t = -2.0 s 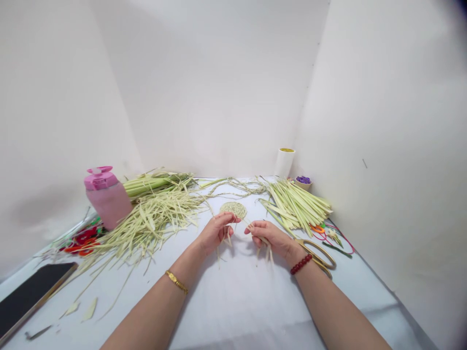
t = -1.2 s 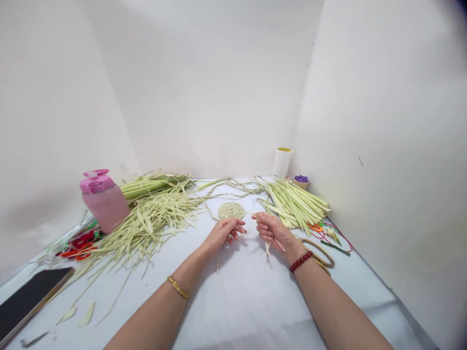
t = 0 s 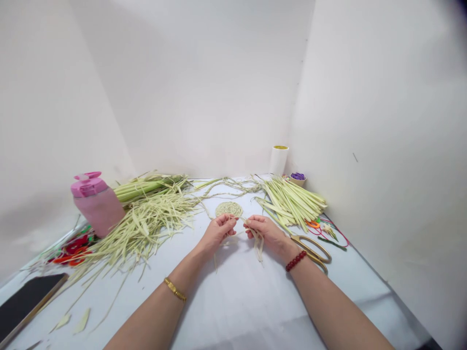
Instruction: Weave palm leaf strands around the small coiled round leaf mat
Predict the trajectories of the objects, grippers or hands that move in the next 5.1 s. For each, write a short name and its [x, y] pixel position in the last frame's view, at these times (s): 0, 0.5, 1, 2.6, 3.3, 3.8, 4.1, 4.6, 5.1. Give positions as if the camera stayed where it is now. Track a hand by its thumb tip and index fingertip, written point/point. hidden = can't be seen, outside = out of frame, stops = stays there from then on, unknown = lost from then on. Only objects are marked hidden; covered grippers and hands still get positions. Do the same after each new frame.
braided palm leaf strands with loose ends: [239, 221] [237, 223] [235, 221] [238, 221] [231, 233] [235, 235] [234, 229] [240, 224] [237, 222]
left hand: [236, 219]/[236, 221] [235, 219]/[232, 226] [231, 216]/[232, 223] [236, 221]/[237, 225] [226, 211]/[233, 210] [236, 218]/[244, 214] [225, 211]/[229, 214] [235, 215]/[247, 216] [221, 211]/[224, 211]
right hand: [246, 223]/[247, 227] [246, 223]/[248, 229] [250, 222]/[252, 226] [249, 223]/[250, 227] [262, 211]/[264, 204] [237, 230]/[235, 237] [260, 210]/[258, 211] [247, 223]/[242, 222] [259, 211]/[258, 215]

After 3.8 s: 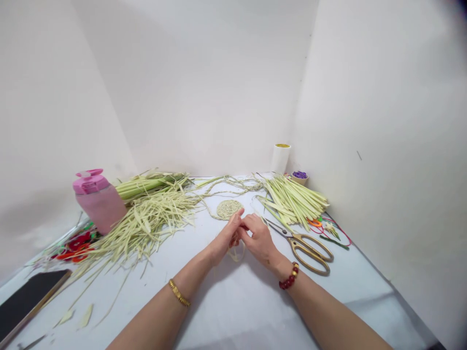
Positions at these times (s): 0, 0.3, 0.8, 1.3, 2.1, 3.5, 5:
braided palm leaf strands with loose ends: [236, 233] [236, 227] [242, 222] [239, 220] [234, 226] [248, 219] [246, 222]
left hand: [238, 216]/[245, 213] [226, 209]/[231, 212] [237, 213]/[249, 214] [223, 208]/[225, 209] [220, 206]/[218, 215] [244, 220]/[249, 218] [248, 225]/[248, 230]
right hand: [239, 228]/[237, 234] [262, 208]/[260, 209] [249, 221]/[244, 220] [261, 210]/[260, 213] [266, 207]/[265, 211] [252, 212]/[251, 218] [248, 216]/[242, 217]

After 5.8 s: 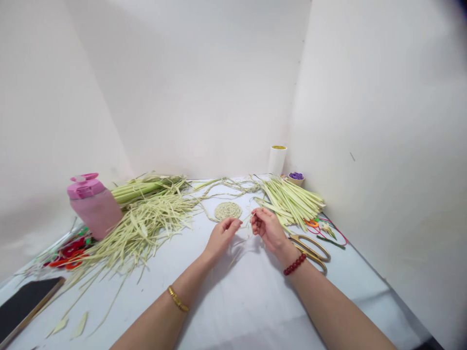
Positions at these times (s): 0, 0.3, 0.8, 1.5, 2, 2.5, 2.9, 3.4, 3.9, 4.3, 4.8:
braided palm leaf strands with loose ends: [244, 225] [244, 223] [233, 229] [253, 227] [237, 224] [238, 228] stops
left hand: [239, 221]/[241, 226] [240, 225]/[244, 218] [225, 216]/[227, 220] [249, 229]/[257, 234] [235, 217]/[240, 219] [241, 223]/[242, 228] [240, 232]/[240, 235] [238, 226]/[241, 228] [239, 228]/[242, 227] [237, 227]/[240, 232] [239, 225]/[239, 232]
right hand: [256, 210]/[255, 215] [247, 217]/[246, 225] [245, 220]/[243, 224] [264, 212]/[256, 206] [242, 227]/[235, 225] [244, 226]/[235, 227] [241, 227]/[236, 232] [242, 219]/[244, 226] [242, 221]/[243, 228] [242, 222]/[243, 228] [244, 226]/[245, 232]

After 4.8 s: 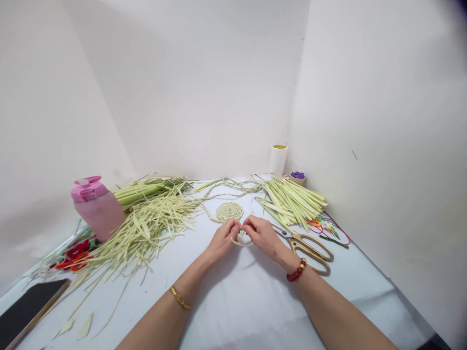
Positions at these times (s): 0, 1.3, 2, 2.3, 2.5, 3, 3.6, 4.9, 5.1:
left hand: [241, 225]/[240, 233] [241, 228]/[237, 235] [236, 225]/[235, 231] [235, 225]/[236, 232] [232, 218]/[236, 215] [237, 223]/[237, 225] [237, 225]/[239, 227] [235, 225]/[235, 228] [233, 219]/[232, 222]
right hand: [245, 226]/[247, 233] [247, 225]/[245, 230] [250, 222]/[249, 228] [253, 220]/[252, 225] [250, 221]/[249, 227] [250, 222]/[246, 226] [255, 219]/[250, 221] [251, 220]/[252, 228] [247, 223]/[248, 230]

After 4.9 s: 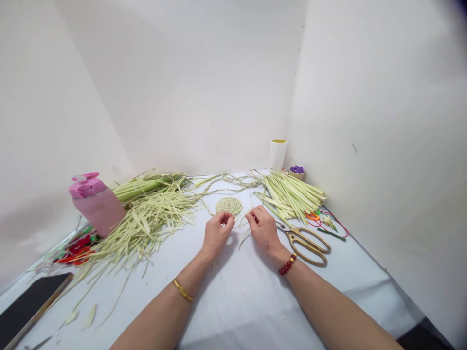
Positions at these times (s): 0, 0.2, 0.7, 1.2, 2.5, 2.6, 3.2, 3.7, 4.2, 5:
braided palm leaf strands with loose ends: [240, 224] [237, 223] [232, 225] [236, 220] [238, 221] [240, 220] [238, 217] [225, 219] [226, 219] [229, 219]
left hand: [233, 219]/[234, 222] [231, 214]/[230, 217] [228, 211]/[227, 214] [236, 215]/[236, 222] [236, 220]/[240, 223] [237, 222]/[242, 225] [233, 219]/[239, 222] [223, 208]/[224, 208] [227, 211]/[228, 212] [226, 209]/[226, 214]
right hand: [249, 215]/[250, 222] [245, 217]/[246, 225] [234, 232]/[236, 243] [240, 218]/[238, 220] [242, 228]/[244, 231] [244, 229]/[244, 232] [250, 215]/[249, 218] [237, 200]/[235, 203] [225, 215]/[225, 220] [230, 221]/[233, 227]

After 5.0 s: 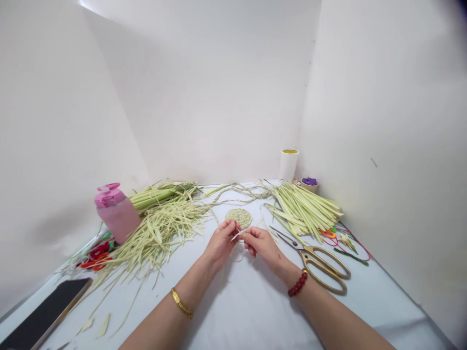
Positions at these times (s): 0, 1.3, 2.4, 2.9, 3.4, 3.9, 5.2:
left hand: [237, 223]/[237, 227] [246, 242]/[248, 246] [242, 236]/[242, 238] [243, 234]/[243, 240] [243, 233]/[244, 238] [243, 235]/[243, 239] [241, 232]/[240, 239]

